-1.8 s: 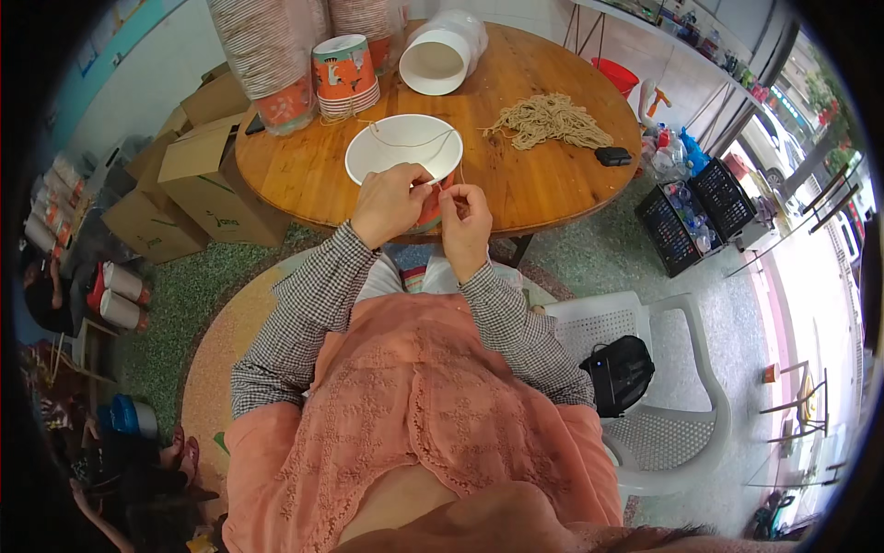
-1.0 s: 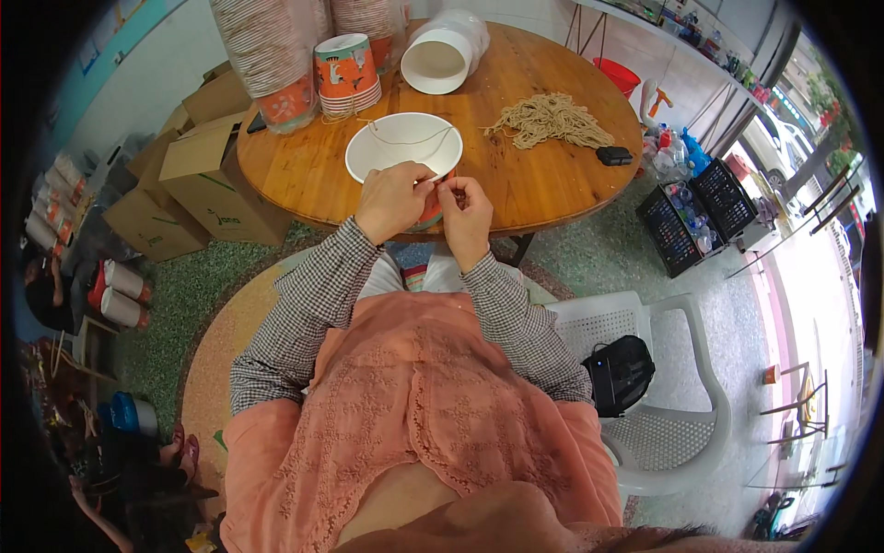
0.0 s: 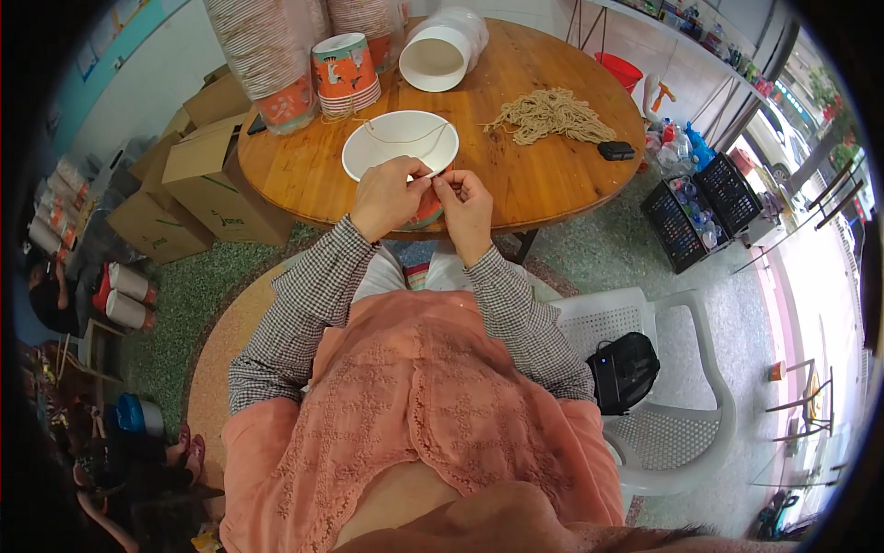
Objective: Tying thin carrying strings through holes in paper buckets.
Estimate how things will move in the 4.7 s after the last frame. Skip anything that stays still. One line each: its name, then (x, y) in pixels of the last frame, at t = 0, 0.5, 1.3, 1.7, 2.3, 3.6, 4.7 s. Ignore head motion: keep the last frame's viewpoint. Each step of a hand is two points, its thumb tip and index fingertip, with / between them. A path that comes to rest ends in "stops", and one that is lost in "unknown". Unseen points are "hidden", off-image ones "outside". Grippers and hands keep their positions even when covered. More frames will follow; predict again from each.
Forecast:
orange paper bucket: (402, 151) (406, 161) (392, 160) (394, 157) (402, 166) (401, 182) (418, 191)
thin tan string: (414, 138) (453, 139) (409, 137) (409, 134) (417, 140) (421, 164) (424, 161)
left hand: (428, 183)/(426, 178) (423, 167)/(415, 165) (423, 165)/(422, 149) (423, 165)/(425, 161) (424, 169)/(428, 168) (406, 162)/(412, 156) (415, 140)/(429, 147)
right hand: (440, 181)/(441, 178) (470, 177)/(472, 170) (444, 141)/(445, 138) (446, 134)/(447, 134) (436, 149)/(444, 156) (446, 153)/(452, 145) (435, 149)/(439, 141)

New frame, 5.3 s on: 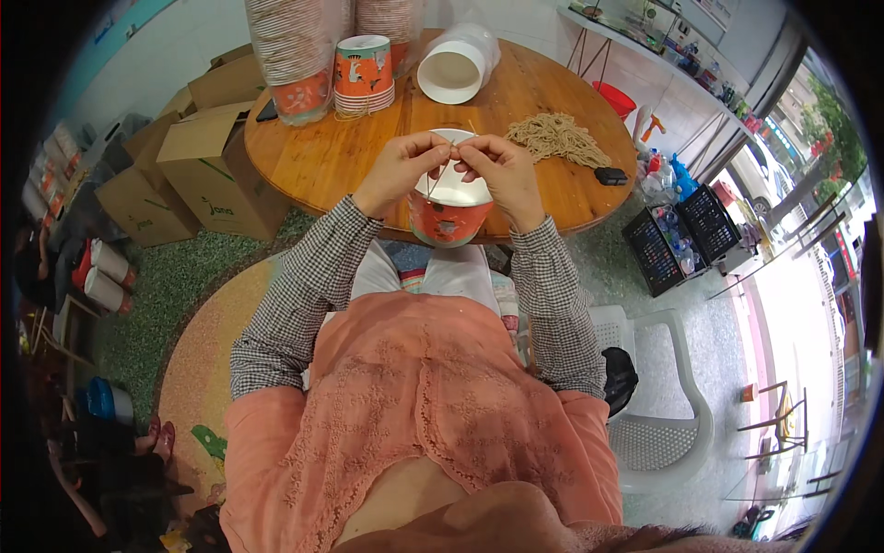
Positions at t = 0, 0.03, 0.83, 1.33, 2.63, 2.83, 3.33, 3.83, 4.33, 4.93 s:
orange paper bucket: (450, 194) (450, 193) (434, 183) (432, 182) (422, 182) (422, 182) (418, 187) stops
thin tan string: (445, 163) (444, 163) (430, 163) (430, 165) (423, 168) (423, 168) (428, 176) (423, 167) (420, 167) (435, 169)
left hand: (448, 148)/(458, 155) (447, 147)/(456, 153) (427, 140)/(429, 143) (427, 154)/(427, 149) (419, 143)/(427, 146) (419, 142)/(427, 146) (427, 154)/(434, 140) (414, 161)/(410, 155) (397, 153)/(399, 154) (434, 171)/(426, 166)
right hand: (465, 146)/(456, 147) (463, 146)/(455, 146) (441, 152)/(445, 149) (441, 152)/(445, 150) (436, 160)/(441, 142) (434, 158)/(435, 145) (434, 157)/(433, 152) (436, 166)/(435, 162) (440, 171)/(439, 170) (445, 164)/(442, 157)

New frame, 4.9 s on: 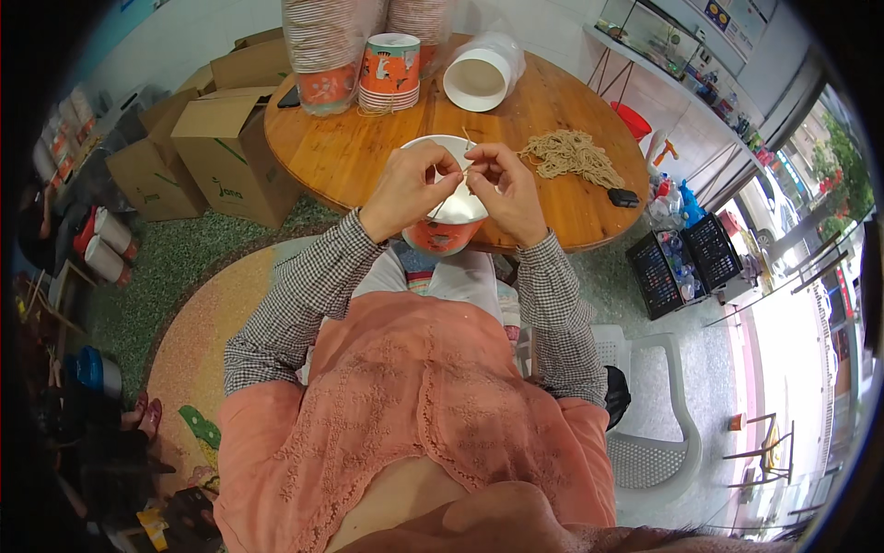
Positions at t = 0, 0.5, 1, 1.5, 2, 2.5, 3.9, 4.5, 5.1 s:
orange paper bucket: (445, 198) (468, 200) (437, 166) (456, 112) (438, 36) (392, 52) (393, 60) stops
thin tan string: (461, 176) (485, 170) (455, 166) (412, 108) hidden hidden hidden hidden hidden
left hand: (460, 178)/(453, 172) (438, 225)/(431, 220) (423, 184)/(421, 177) (421, 118)/(417, 113) (413, 122)/(409, 115) (439, 144)/(437, 140) (439, 147)/(437, 144) (437, 138)/(436, 139) (420, 133)/(418, 134)
right hand: (472, 172)/(470, 165) (542, 121)/(546, 109) (528, 185)/(527, 178) (470, 158)/(476, 154) (468, 51)/(470, 49) (408, 37)/(407, 32) (421, 44)/(414, 43) (445, 86)/(430, 96) (589, 143)/(535, 146)

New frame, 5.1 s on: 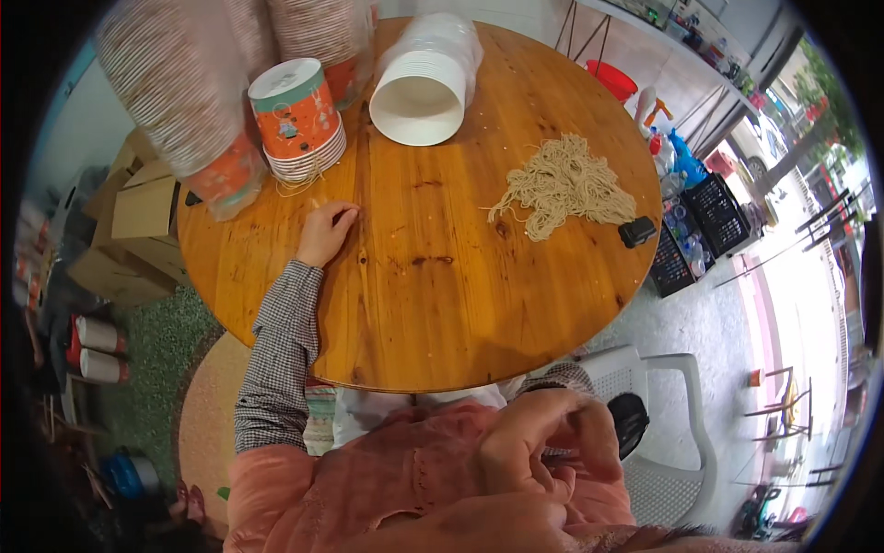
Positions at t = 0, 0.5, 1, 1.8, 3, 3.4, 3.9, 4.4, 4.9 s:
orange paper bucket: (417, 105) (417, 105) (417, 105) (417, 105) (417, 105) (423, 115) (412, 160) (411, 186) (417, 173)
thin tan string: hidden (496, 211) (495, 203) (463, 202) (466, 126) (486, 204) (482, 172) (437, 212) (420, 222)
left hand: (357, 211)/(357, 209) (367, 205)/(366, 203) (402, 207)/(401, 209) (384, 201)/(388, 211) (388, 129)/(384, 126) (394, 139)/(386, 136) (380, 187)/(374, 177) (392, 221)/(416, 226) (398, 216)/(403, 229)
right hand: (626, 463)/(520, 520) (509, 210)/(512, 209) (454, 211)/(458, 211) (402, 213)/(402, 206) (480, 122)/(476, 122) (490, 127)/(482, 129) (497, 161)/(492, 163) (455, 200)/(451, 199) (434, 213)/(429, 211)

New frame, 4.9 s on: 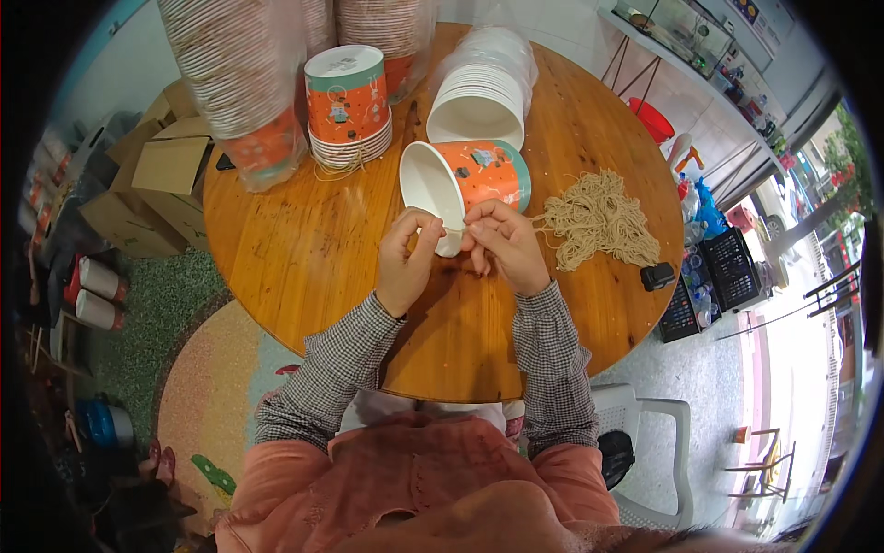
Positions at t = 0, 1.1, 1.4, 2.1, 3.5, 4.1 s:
orange paper bucket: (466, 182) (476, 192) (473, 189) (460, 183) (467, 202) (461, 209)
thin tan string: (459, 231) (537, 227) (537, 226) (480, 204) (546, 231) (544, 233)
left hand: (439, 221)/(440, 235) (440, 231)/(436, 233) (441, 230)/(437, 231) (438, 222)/(441, 203) (440, 206)/(445, 185) (440, 227)/(446, 198)
right hand: (475, 225)/(468, 221) (458, 232)/(459, 234) (461, 232)/(459, 228) (498, 205)/(496, 202) (487, 214)/(493, 209) (476, 224)/(484, 218)

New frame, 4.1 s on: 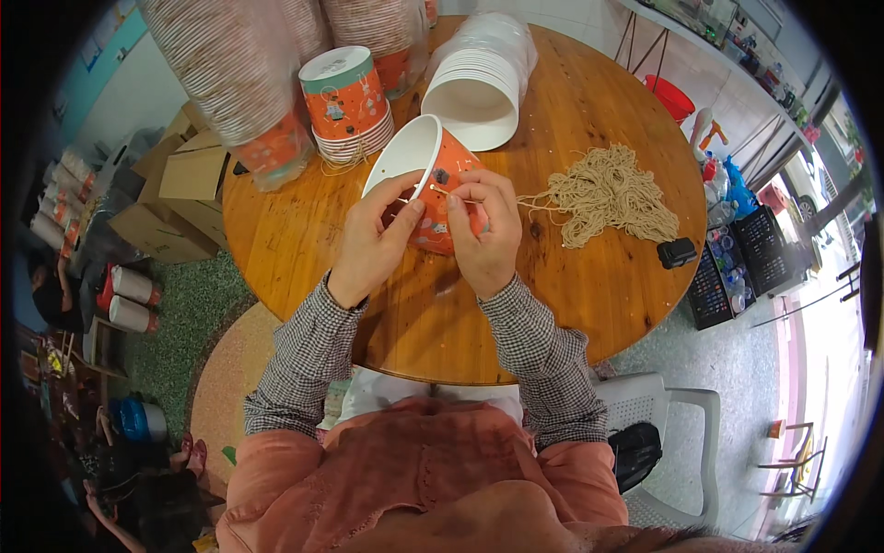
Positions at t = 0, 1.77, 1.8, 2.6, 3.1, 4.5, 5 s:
orange paper bucket: (428, 182) (413, 186) (415, 184) (429, 201) (462, 239) (476, 246) (476, 246)
thin tan string: (528, 202) (525, 210) (526, 209) (458, 249) (465, 255) (497, 293) (463, 319)
left hand: (421, 204)/(427, 176) (431, 221)/(428, 188) (430, 223)/(431, 193) (444, 213)/(447, 208) (466, 238)/(469, 238) (483, 263)/(482, 259) (467, 246)/(477, 234)
right hand: (456, 198)/(463, 192) (441, 213)/(433, 209) (443, 214)/(437, 207) (483, 259)/(478, 246) (484, 241)/(482, 226) (529, 256)/(529, 252) (507, 284)/(507, 275)

